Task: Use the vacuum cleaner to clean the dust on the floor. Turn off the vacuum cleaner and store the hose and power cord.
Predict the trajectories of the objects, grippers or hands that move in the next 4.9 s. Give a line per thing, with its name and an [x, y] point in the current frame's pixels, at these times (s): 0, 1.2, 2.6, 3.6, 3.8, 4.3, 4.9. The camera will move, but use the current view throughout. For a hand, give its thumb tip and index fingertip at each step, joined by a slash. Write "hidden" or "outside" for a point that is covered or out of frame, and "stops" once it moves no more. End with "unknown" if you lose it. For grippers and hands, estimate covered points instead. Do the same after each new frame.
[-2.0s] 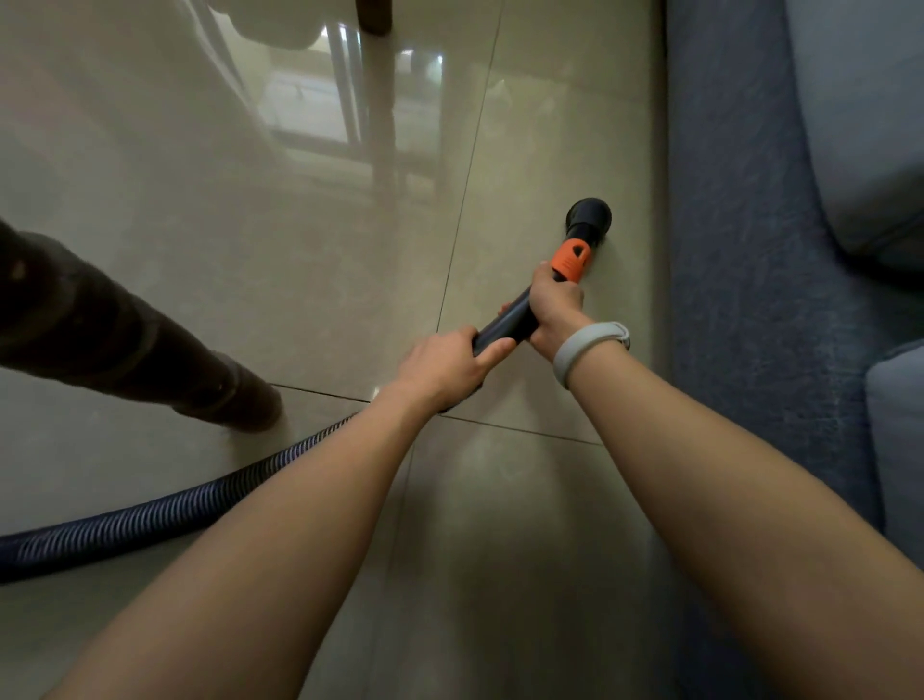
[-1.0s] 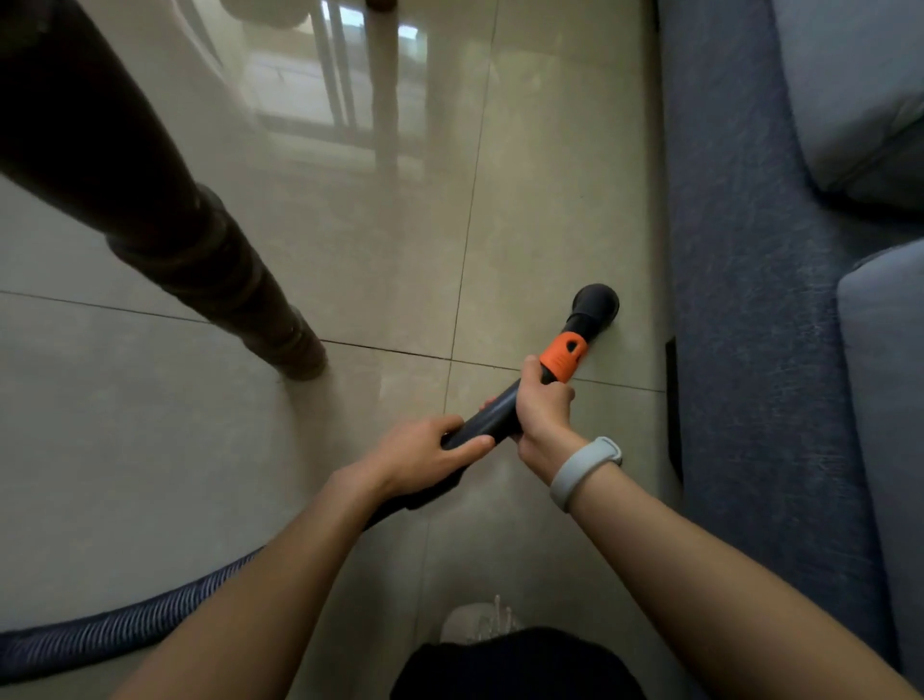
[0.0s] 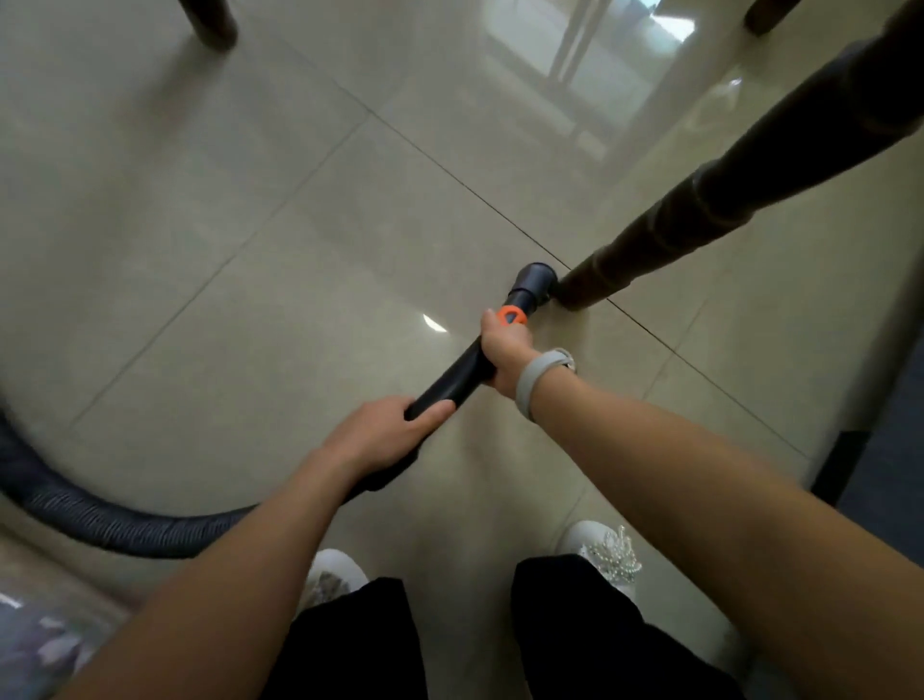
black vacuum hose with orange-collared nozzle: [456, 381] [195, 491] hidden hidden hidden hidden hidden
left hand: [452, 403]/[422, 438] [149, 539]/[141, 577] unknown
right hand: [483, 314]/[493, 334] [223, 386]/[289, 398] unknown

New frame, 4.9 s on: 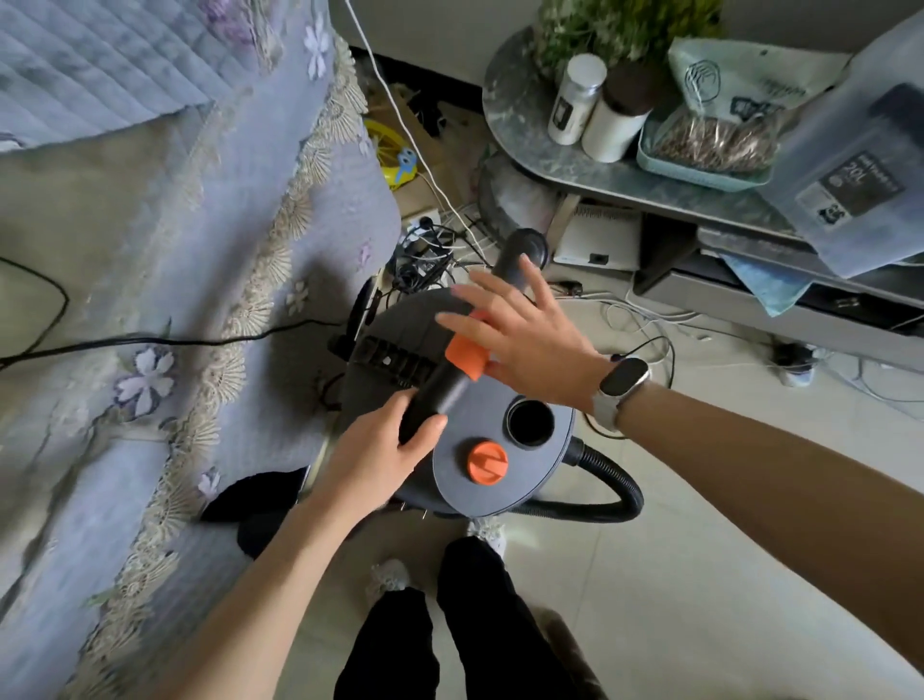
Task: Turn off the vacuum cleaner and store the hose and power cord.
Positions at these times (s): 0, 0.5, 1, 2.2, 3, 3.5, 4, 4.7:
black vacuum hose with orange-collared nozzle: [437, 394] [455, 372] [425, 351] [544, 292] [524, 260] [448, 316] [404, 330] [403, 341]
left hand: [438, 411]/[425, 395] [385, 437]/[372, 403] [425, 373]/[402, 329] [421, 300]/[409, 276] [403, 278]/[393, 246] [397, 293]/[399, 271] [356, 323]/[352, 303] [351, 350]/[345, 319]
right hand: [475, 357]/[447, 309] [536, 366]/[555, 331] [475, 370]/[482, 303] [583, 355]/[617, 354] [545, 307]/[593, 276] [439, 292]/[436, 256] [373, 297]/[367, 271] [377, 312]/[377, 287]

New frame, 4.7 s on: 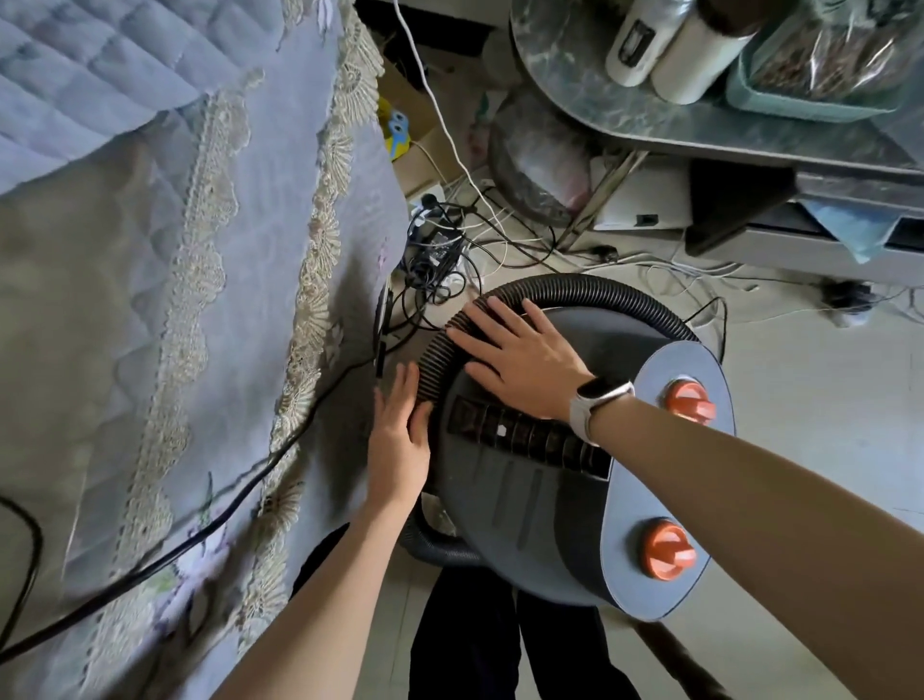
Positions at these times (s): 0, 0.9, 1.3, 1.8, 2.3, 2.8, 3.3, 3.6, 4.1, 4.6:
black vacuum hose with orange-collared nozzle: [440, 354] [652, 318] stops
black power cord with plug: [723, 325] [723, 325] [723, 325] [723, 325] [723, 325] [723, 325] [723, 325] [733, 389] stops
left hand: [424, 407]/[407, 366] [526, 417]/[494, 369] [797, 477]/[760, 388] outside outside [835, 376]/[796, 358] [658, 345]/[642, 328] [652, 343]/[640, 328] [653, 339]/[642, 324] [658, 337]/[644, 320]
right hand: [463, 361]/[448, 322] [653, 418]/[641, 375] outside/[923, 434] outside outside [871, 338]/[846, 336] [671, 328]/[665, 321] [675, 330]/[673, 331] [680, 334]/[677, 335] [689, 335]/[688, 336]

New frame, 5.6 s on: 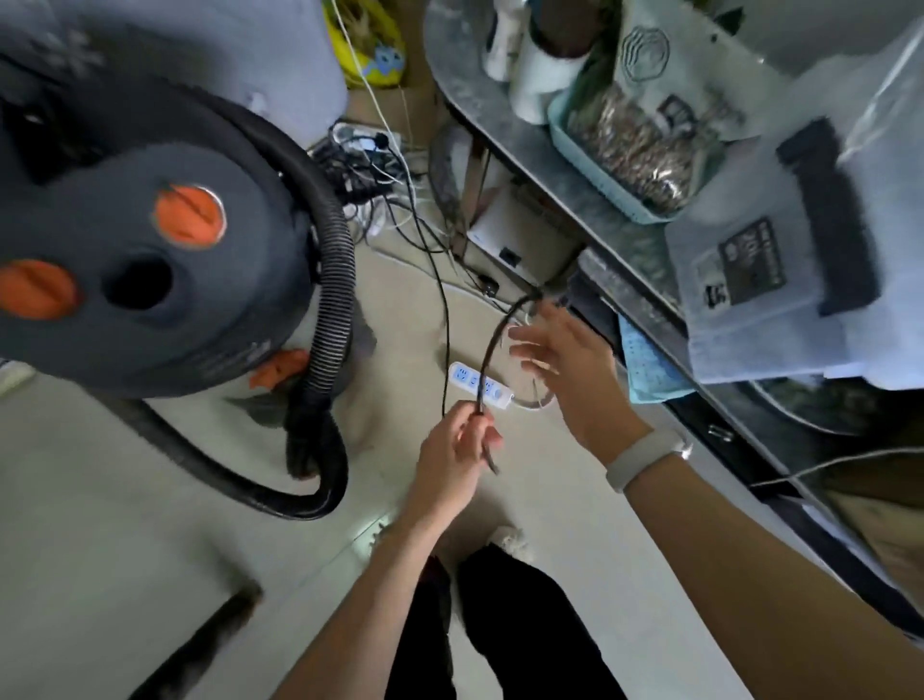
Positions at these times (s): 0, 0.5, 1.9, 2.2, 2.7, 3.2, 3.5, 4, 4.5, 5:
black power cord with plug: [488, 361] [376, 467] [416, 441] [363, 388] [350, 542] [356, 473] [269, 354] [326, 243] [144, 313] outside
left hand: [482, 413]/[493, 426] [161, 406]/[175, 417] [353, 546]/[366, 549] [239, 519]/[274, 509] [203, 403]/[226, 410] [282, 362]/[285, 322] [162, 388]/[185, 321] [201, 319]/[225, 278] outside/[12, 342] outside
right hand: [543, 322]/[525, 314] [485, 442]/[476, 435] [369, 315]/[366, 352] [441, 233]/[415, 227] [385, 331]/[354, 333] [375, 443]/[354, 442] [338, 285]/[334, 320] [351, 81]/[342, 65] [19, 225]/[105, 259] [22, 406]/[45, 409]

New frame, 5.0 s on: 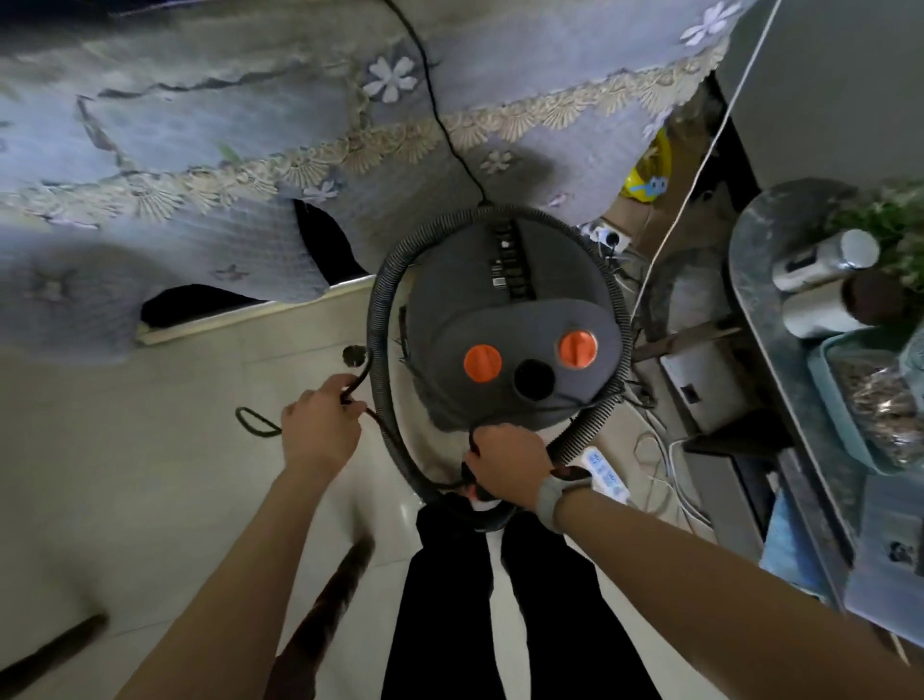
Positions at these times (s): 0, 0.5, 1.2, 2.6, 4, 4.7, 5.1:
black power cord with plug: [383, 426] [361, 377] [305, 319] [482, 151] [569, 192] [592, 201] [614, 228]
left hand: [351, 398]/[348, 375] [301, 360]/[306, 350] [287, 335]/[258, 320] [379, 315]/[378, 288] [428, 293]/[413, 276] [442, 278]/[434, 248] [444, 289]/[428, 265]
right hand: [467, 442]/[480, 450] [427, 385]/[420, 384] [338, 333]/[352, 344] [513, 163]/[511, 172] [619, 268]/[620, 262] [633, 266]/[619, 260] [637, 350]/[634, 342]

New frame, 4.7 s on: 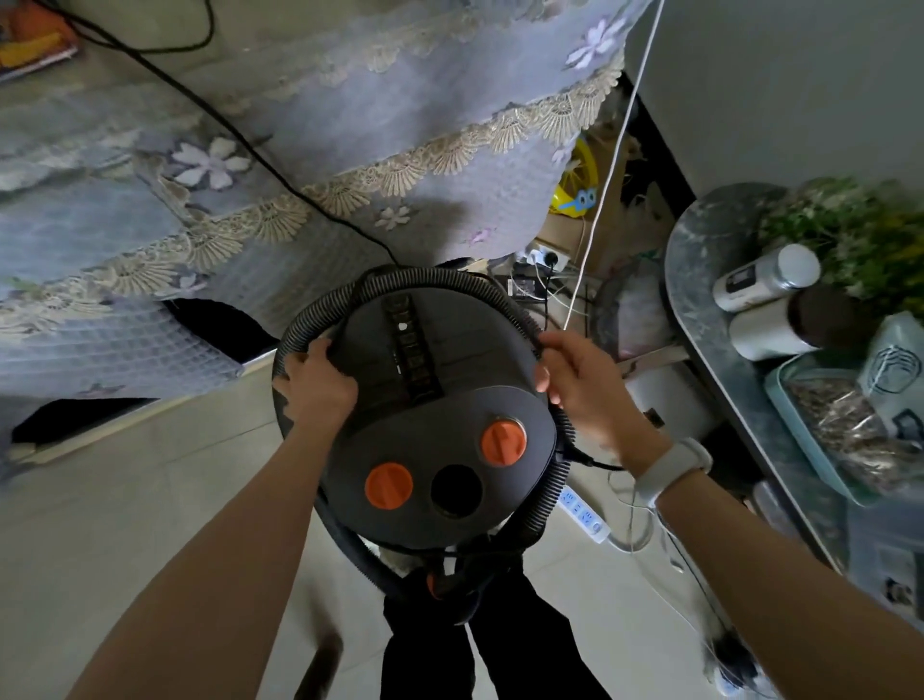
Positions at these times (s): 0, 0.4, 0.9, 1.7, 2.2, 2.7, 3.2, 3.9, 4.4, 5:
black vacuum hose with orange-collared nozzle: [390, 280] [390, 280] [390, 280] [390, 280] [390, 280] [390, 280] [390, 280] [314, 326] [290, 322] [342, 567]
gray canister vacuum cleaner: [436, 414] [436, 414] [436, 414] [436, 414] [436, 414] [436, 414] [426, 414] [433, 410] [406, 418] [242, 477]
black power cord with plug: [484, 279] [516, 304] [534, 376] [524, 532] [483, 583] [498, 552] [512, 563] hidden hidden hidden
left hand: [335, 376]/[323, 339] [341, 388]/[320, 358] [332, 392]/[309, 373] [349, 410]/[324, 378] [394, 488]/[346, 433] [396, 506]/[349, 447] [425, 463]/[385, 400] [417, 455]/[343, 445] [372, 450]/[305, 426] [119, 515]/[53, 505]
right hand: [546, 347]/[528, 344] [569, 442]/[565, 433] [521, 513]/[509, 502] [534, 514]/[528, 511] [506, 529]/[501, 536] [514, 544]/[501, 526] [493, 453]/[510, 402] [442, 363]/[394, 352] [423, 367]/[381, 353] [237, 485]/[241, 433]

